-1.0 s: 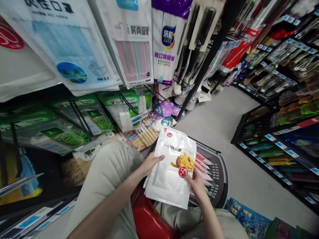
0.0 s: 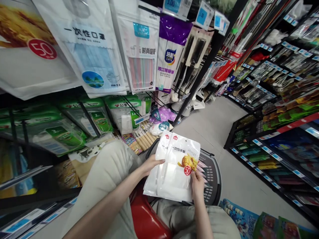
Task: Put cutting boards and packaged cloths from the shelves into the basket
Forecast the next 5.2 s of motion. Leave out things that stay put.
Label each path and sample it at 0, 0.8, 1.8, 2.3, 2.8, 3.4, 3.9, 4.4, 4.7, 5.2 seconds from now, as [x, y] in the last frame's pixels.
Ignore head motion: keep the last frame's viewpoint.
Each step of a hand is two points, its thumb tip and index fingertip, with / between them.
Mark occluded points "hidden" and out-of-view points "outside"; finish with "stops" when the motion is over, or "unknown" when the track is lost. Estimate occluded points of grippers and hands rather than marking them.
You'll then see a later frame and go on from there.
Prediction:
white disposable glove pack: [178, 167] [171, 171] [213, 157] [191, 166] [192, 170] [188, 172] [190, 175] hidden hidden hidden
white disposable glove pack: [163, 163] hidden [158, 153] [160, 155] [162, 153] [161, 154] [162, 154] [173, 165] [172, 168] [198, 176]
white disposable glove pack: [156, 161] hidden hidden hidden hidden hidden hidden hidden hidden [165, 161]
left hand: [165, 161]/[167, 157] [165, 157]/[170, 160] [159, 151]/[156, 147] [160, 150]/[157, 148] [162, 149]/[158, 149] [162, 150]/[157, 149] [162, 150]/[158, 149] [170, 157]/[170, 155] [168, 158]/[168, 156] [165, 156]/[166, 154]
right hand: [192, 171]/[190, 169] [167, 175]/[164, 167] [214, 166]/[216, 167] [200, 167]/[199, 168] [202, 174]/[199, 174] [199, 176]/[197, 176] [201, 180]/[200, 181] [187, 166]/[186, 163] [183, 172]/[182, 170] [204, 175]/[203, 177]

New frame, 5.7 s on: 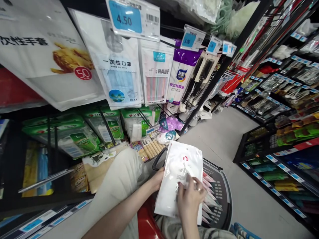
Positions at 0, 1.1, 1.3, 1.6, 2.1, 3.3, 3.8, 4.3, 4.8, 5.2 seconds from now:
white disposable glove pack: [180, 181] [204, 170] [201, 173] [197, 176] [197, 180] [196, 182] [198, 180] hidden hidden hidden
white disposable glove pack: hidden [168, 165] [169, 165] [169, 165] [169, 165] [169, 163] [173, 163] [186, 181] [182, 172] [189, 178]
left hand: [175, 172]/[177, 169] [166, 160]/[165, 158] [166, 161]/[166, 159] [168, 160]/[165, 159] [168, 161]/[166, 159] [169, 159]/[166, 158] [172, 159]/[169, 159] [177, 172]/[174, 165] [177, 174]/[179, 169] [180, 180]/[182, 177]
right hand: [182, 182]/[187, 174] [215, 175]/[214, 176] [212, 176]/[210, 176] [208, 180]/[207, 180] [210, 185]/[207, 186] [205, 186]/[205, 187] [205, 176]/[204, 173] [192, 181]/[190, 182] [186, 184]/[189, 174] [200, 185]/[196, 178]

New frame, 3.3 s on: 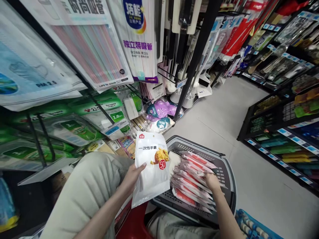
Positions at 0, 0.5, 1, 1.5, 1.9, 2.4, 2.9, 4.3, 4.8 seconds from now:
white disposable glove pack: [151, 167] [155, 166] [172, 190] [163, 183] [173, 190] [216, 155] [208, 166] [202, 168] [195, 171]
left hand: [149, 163]/[148, 159] [152, 164]/[152, 160] [159, 180]/[159, 167] [153, 190]/[161, 177] [157, 202]/[165, 188] [202, 167]/[204, 166] [195, 174]/[196, 173] [190, 178]/[190, 176] [189, 178]/[191, 176]
right hand: [205, 177]/[205, 177] [203, 169]/[202, 165] [180, 192]/[179, 190] [168, 201]/[175, 184] [189, 203]/[186, 187] [231, 165]/[230, 168] [218, 168]/[214, 168] [209, 167]/[205, 166] [206, 174]/[199, 169]

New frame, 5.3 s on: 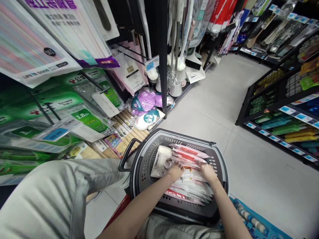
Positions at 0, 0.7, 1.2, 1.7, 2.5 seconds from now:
left hand: [180, 171]/[182, 168] [180, 171]/[181, 168] [180, 171]/[182, 168] [178, 169]/[180, 167] [137, 187]/[143, 180]

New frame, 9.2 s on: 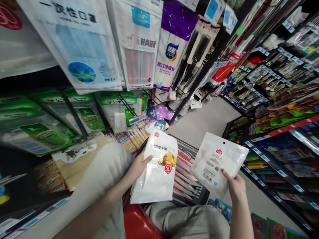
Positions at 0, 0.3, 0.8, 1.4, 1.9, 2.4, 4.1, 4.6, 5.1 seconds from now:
white disposable glove pack: [218, 165] [196, 149] [192, 151] [184, 156] [186, 157] [185, 160] hidden [182, 162] hidden
white disposable glove pack: [162, 170] [158, 163] [159, 159] [159, 160] [159, 160] [160, 160] [159, 157] stops
right hand: [221, 169]/[222, 169] [206, 153]/[204, 153] [199, 154]/[198, 156] [189, 156]/[186, 154] [194, 155]/[193, 159] [193, 158]/[192, 159] unknown

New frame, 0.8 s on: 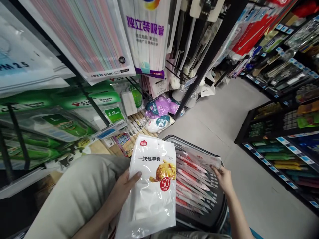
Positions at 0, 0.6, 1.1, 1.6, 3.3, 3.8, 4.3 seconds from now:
white disposable glove pack: [202, 160] [192, 164] [194, 165] [193, 168] hidden [190, 168] hidden
right hand: [213, 166]/[211, 166] [199, 163]/[195, 161] [204, 164]/[203, 168] [204, 165]/[202, 167] unknown

